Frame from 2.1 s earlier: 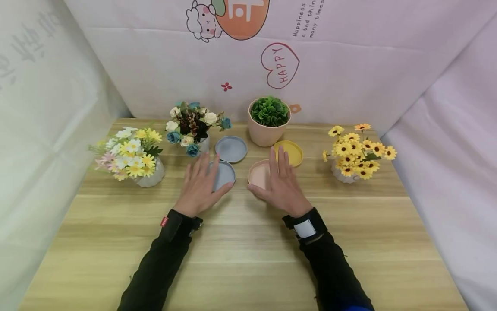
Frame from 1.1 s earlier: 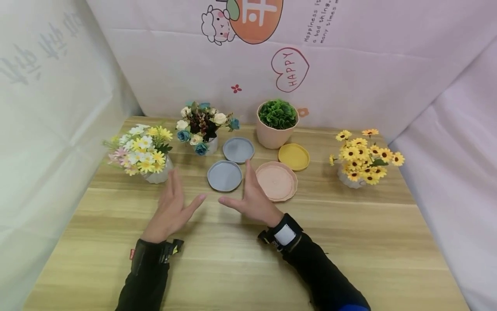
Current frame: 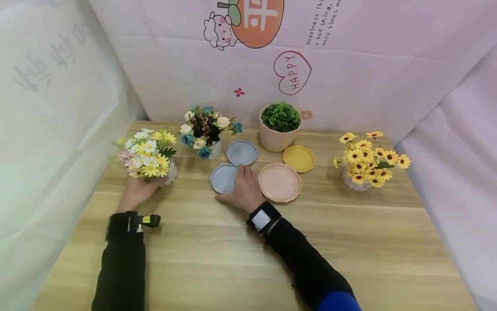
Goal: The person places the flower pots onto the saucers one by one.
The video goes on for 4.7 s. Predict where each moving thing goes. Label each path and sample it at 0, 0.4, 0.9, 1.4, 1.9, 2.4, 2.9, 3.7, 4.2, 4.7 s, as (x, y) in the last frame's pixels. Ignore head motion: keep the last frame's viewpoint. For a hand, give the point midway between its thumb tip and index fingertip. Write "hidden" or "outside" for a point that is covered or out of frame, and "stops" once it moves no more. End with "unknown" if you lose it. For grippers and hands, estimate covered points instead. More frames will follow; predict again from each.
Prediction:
white pot of yellow, white and pink daisies: (151, 157) (150, 157) (151, 157) (151, 157) (150, 158) (149, 163) (148, 171) (147, 183) (155, 188) (172, 189)
blue-gray saucer: (227, 178) (226, 178) (225, 180) (226, 186) (227, 194) (229, 200) (230, 204) (231, 209) stops
left hand: (163, 164) (162, 161) (162, 162) (160, 160) (160, 162) (159, 167) (157, 174) (156, 189) (162, 195) (178, 197)
right hand: (233, 182) (232, 181) (233, 182) (233, 188) (235, 195) (236, 201) (238, 205) (238, 210) stops

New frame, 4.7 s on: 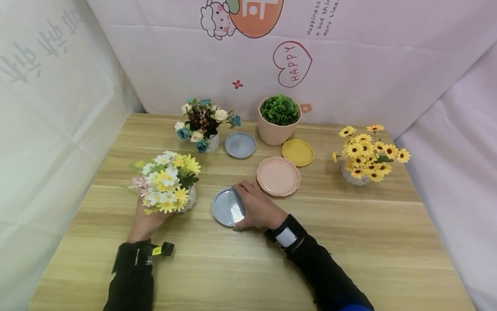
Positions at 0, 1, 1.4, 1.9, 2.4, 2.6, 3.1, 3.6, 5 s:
white pot of yellow, white and pink daisies: (169, 184) (219, 187) (227, 192) (231, 195) (230, 197) (230, 197) (216, 196) (194, 187) (147, 154)
blue-gray saucer: (229, 207) (235, 210) (237, 215) (241, 220) hidden hidden hidden hidden hidden
left hand: (175, 192) (220, 194) (228, 198) (233, 201) (237, 206) (240, 207) (227, 208) (208, 196) (164, 165)
right hand: (237, 208) (242, 208) (241, 207) (241, 206) (241, 206) (239, 208) (225, 208) (212, 207) (174, 173)

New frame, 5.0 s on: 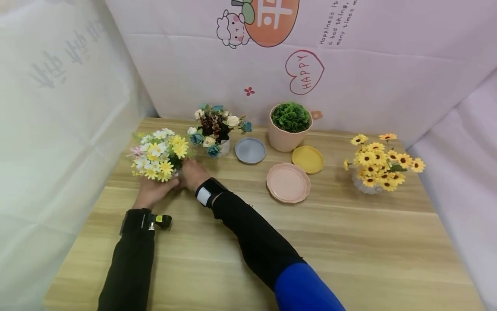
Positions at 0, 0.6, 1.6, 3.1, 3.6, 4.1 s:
white pot of yellow, white and pink daisies: (161, 157) (153, 148) stops
left hand: (177, 169) (171, 160) (178, 183) unknown
right hand: (186, 177) (178, 169) (211, 171) (255, 151) (253, 154) (251, 160)

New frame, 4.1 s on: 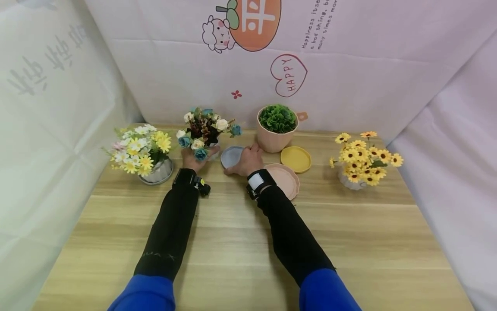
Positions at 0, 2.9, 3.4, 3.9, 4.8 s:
blue-gray saucer: (235, 158) (251, 206) stops
white pot of blue and cream roses: (205, 134) hidden (205, 137) (207, 144) (211, 156)
right hand: (241, 162) (256, 207) stops

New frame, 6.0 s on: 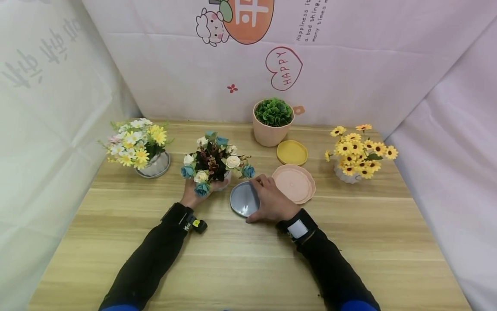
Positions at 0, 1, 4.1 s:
white pot of blue and cream roses: (214, 163) (218, 167) (232, 183)
left hand: (222, 168) (230, 171) (239, 194)

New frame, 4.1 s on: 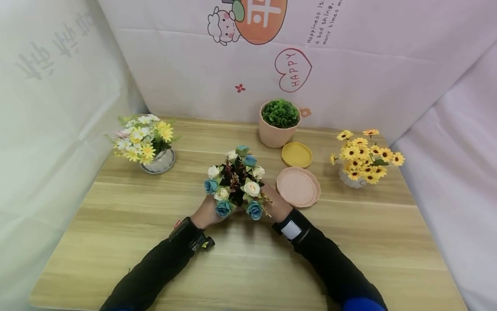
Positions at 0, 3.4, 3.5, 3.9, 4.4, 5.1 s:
white pot of blue and cream roses: (237, 182) hidden (202, 125) stops

